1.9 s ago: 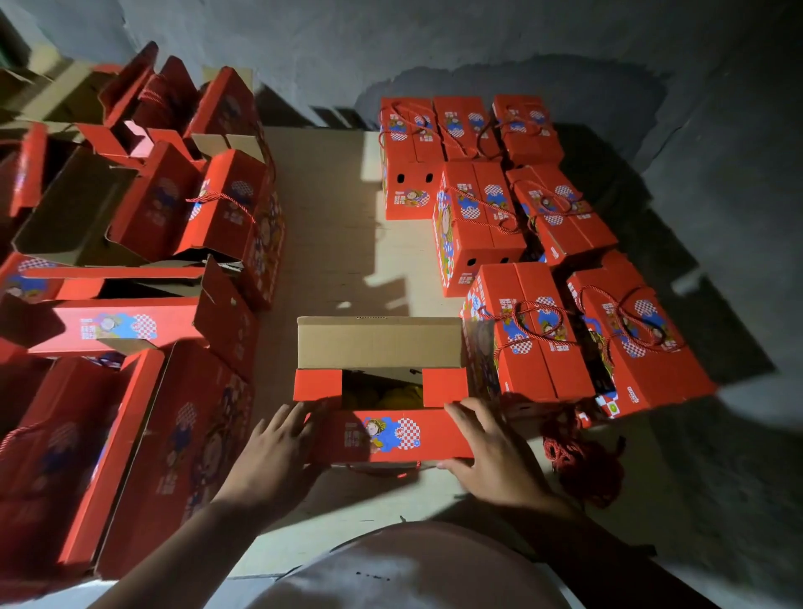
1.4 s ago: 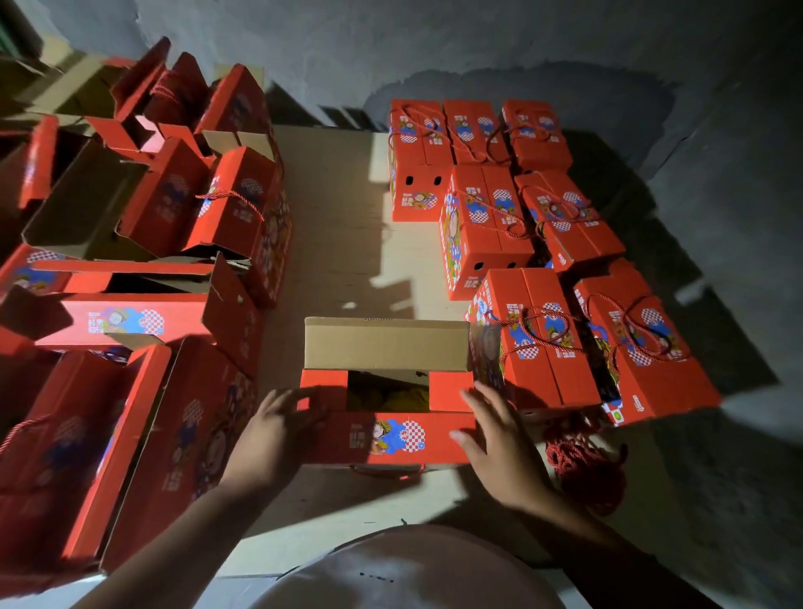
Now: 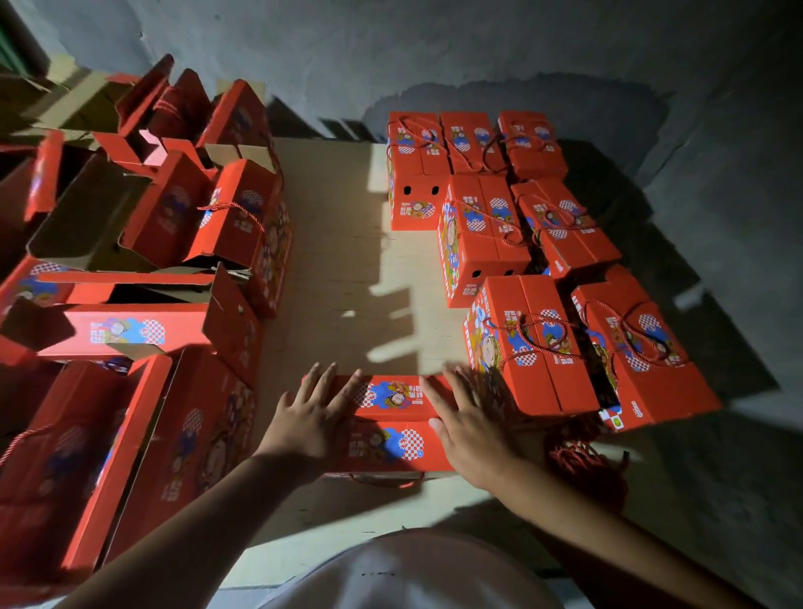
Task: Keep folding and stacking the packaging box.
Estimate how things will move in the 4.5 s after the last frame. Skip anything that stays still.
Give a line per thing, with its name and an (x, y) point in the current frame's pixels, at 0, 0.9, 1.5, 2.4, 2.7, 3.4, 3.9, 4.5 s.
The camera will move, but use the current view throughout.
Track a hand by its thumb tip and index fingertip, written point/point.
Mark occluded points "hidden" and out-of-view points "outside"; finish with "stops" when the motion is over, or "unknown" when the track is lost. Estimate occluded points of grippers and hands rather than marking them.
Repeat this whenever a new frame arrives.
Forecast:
red cartoon gift box with rope handles: (389, 423) (387, 423) (388, 422) (391, 369) (397, 311) (417, 219) (424, 218) (416, 222)
left hand: (353, 423)/(355, 369) (324, 411)/(312, 374) (315, 412)/(316, 409) (348, 382)/(331, 360) (405, 390)/(363, 332) (415, 260)/(393, 227) (414, 255)/(403, 220) (337, 277)/(327, 254)
right hand: (431, 416)/(424, 374) (433, 489)/(432, 404) (393, 375)/(411, 354) (376, 312)/(365, 303) (389, 247)/(378, 238) (419, 153)/(406, 142) (425, 169)/(412, 160) (415, 261)/(414, 247)

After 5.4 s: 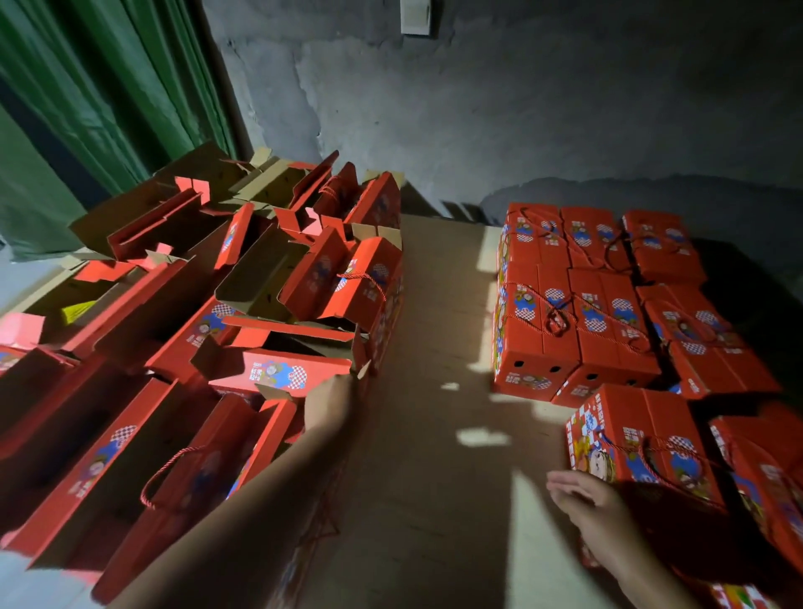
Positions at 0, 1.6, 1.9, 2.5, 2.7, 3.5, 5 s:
red cartoon gift box with rope handles: (282, 364) (440, 480) (441, 474) (437, 497) (437, 496) (430, 492) (433, 489)
left hand: (355, 390)/(353, 394) outside/(452, 588) (439, 602)/(450, 543) (375, 555)/(364, 511) (375, 555)/(372, 530) (394, 525)/(404, 471) (415, 462)/(411, 416)
right hand: (551, 497)/(544, 485) (456, 536)/(485, 459) (479, 544)/(458, 497) (499, 600)/(498, 544) (481, 578)/(504, 552) (493, 528)/(478, 519) (472, 599)/(420, 546)

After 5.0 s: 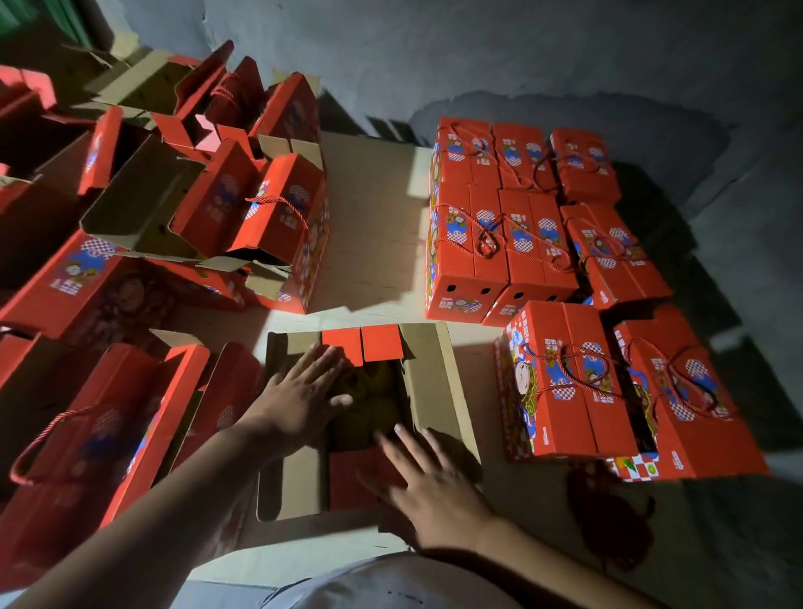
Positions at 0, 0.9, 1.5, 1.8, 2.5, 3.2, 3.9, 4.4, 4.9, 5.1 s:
left hand: (349, 394)/(342, 349) (371, 403)/(373, 364) (367, 388)/(348, 336) (379, 388)/(350, 342) (397, 462)/(379, 373) (390, 432)/(376, 380) (383, 457)/(363, 368) (395, 446)/(379, 349) (377, 431)/(383, 366) (367, 427)/(372, 378)
right hand: (410, 508)/(358, 471) (408, 499)/(394, 446) (401, 495)/(406, 427) (417, 472)/(409, 436) (446, 427)/(451, 397) (398, 486)/(442, 396) (370, 477)/(389, 400) (397, 449)/(395, 398) (375, 454)/(374, 390) (379, 434)/(365, 383)

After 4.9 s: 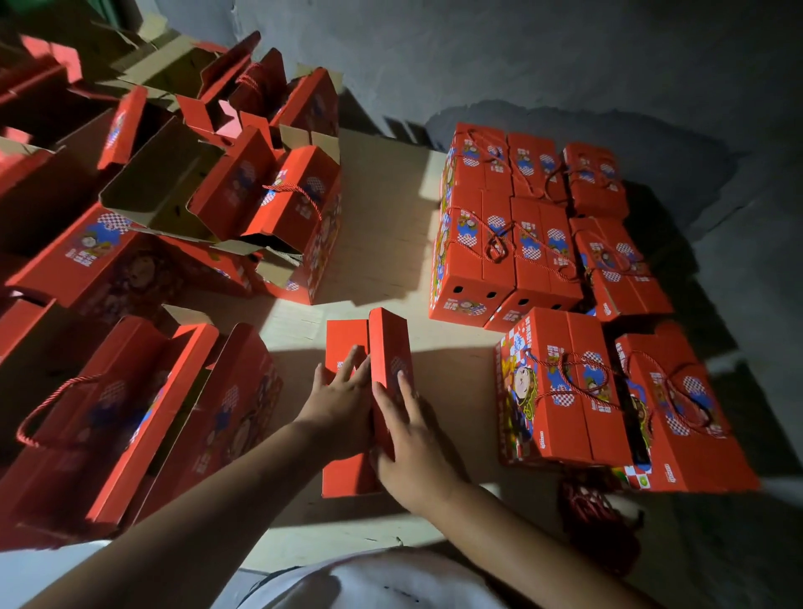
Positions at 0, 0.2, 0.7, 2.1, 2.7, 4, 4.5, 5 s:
red cartoon gift box with rope handles: (369, 404) (369, 404) (369, 404) (372, 406) (372, 405) (458, 382) (501, 360) (497, 359)
left hand: (377, 423)/(387, 359) (368, 418)/(376, 370) (375, 377)/(369, 350) (381, 384)/(350, 380) (330, 452)/(335, 447) (411, 496)/(406, 400) (467, 429)/(466, 372) (463, 427)/(464, 377)
right hand: (375, 444)/(378, 381) (380, 425)/(370, 373) (381, 432)/(387, 374) (368, 459)/(436, 403) (429, 381)/(446, 373) (479, 316)/(475, 297) (532, 307)/(525, 287) (530, 324)/(515, 313)

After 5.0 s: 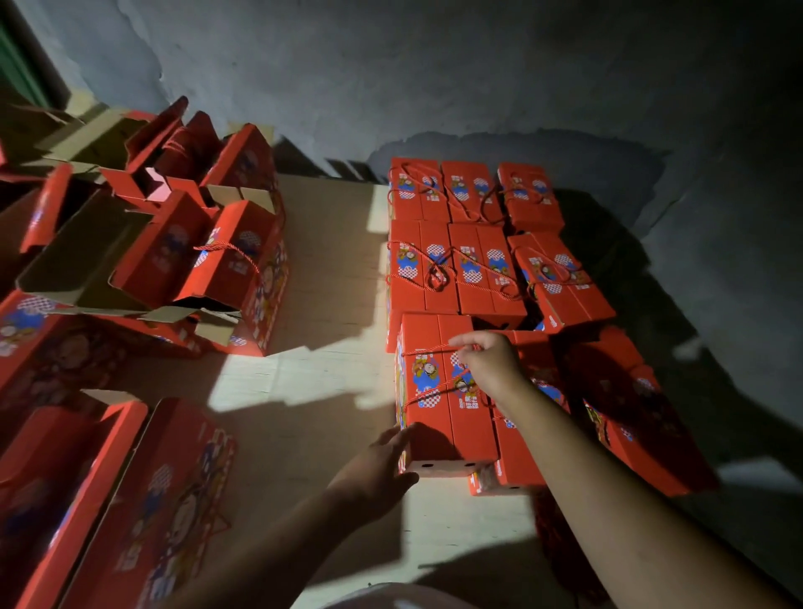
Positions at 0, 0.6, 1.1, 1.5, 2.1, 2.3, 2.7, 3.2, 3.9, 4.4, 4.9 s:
red cartoon gift box with rope handles: (132, 502) (132, 502) (136, 508) (160, 501) (268, 513) (283, 517) (280, 526) (286, 522) (292, 521) (299, 524) (290, 516)
left hand: (414, 469)/(412, 415) (313, 449)/(316, 413) (150, 481)/(153, 474) (201, 485)/(183, 512) (287, 564)/(308, 552) (299, 576)/(317, 566) (311, 567)/(299, 552) (138, 547)/(155, 491) (170, 583)/(195, 507) outside/(188, 598) (188, 607)/(177, 527)
right hand: (467, 354)/(450, 345) (457, 390)/(458, 374) (454, 403)/(454, 385) (452, 403)/(447, 388) (393, 447)/(377, 449) (378, 475)/(383, 492) (351, 517)/(333, 474) (346, 514)/(320, 443) (306, 493)/(283, 462) (391, 488)/(354, 467) (377, 483)/(361, 451)

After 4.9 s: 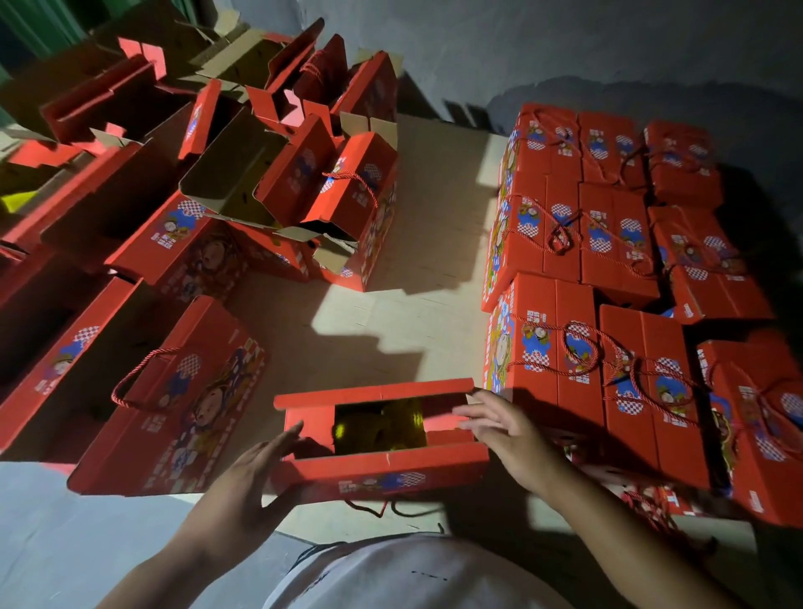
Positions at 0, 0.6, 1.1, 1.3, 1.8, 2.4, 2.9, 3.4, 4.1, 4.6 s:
red cartoon gift box with rope handles: (380, 439) (378, 444) (377, 443) (378, 443) (375, 444) (375, 442) (377, 440) (374, 444) (377, 442) (358, 445)
left hand: (310, 489)/(303, 421) (317, 541)/(318, 453) (328, 503)/(314, 457) (311, 484)/(318, 453) (316, 461)/(303, 416) (336, 445)/(336, 385) (319, 428)/(300, 385) (309, 426)/(312, 418) (320, 513)/(319, 530) (341, 504)/(362, 499)
right hand: (479, 430)/(467, 396) (437, 489)/(435, 425) (442, 489)/(441, 436) (466, 466)/(461, 440) (432, 446)/(439, 393) (420, 429)/(413, 382) (421, 497)/(432, 406) (395, 498)/(395, 421) (383, 375)/(408, 361) (374, 443)/(361, 396)

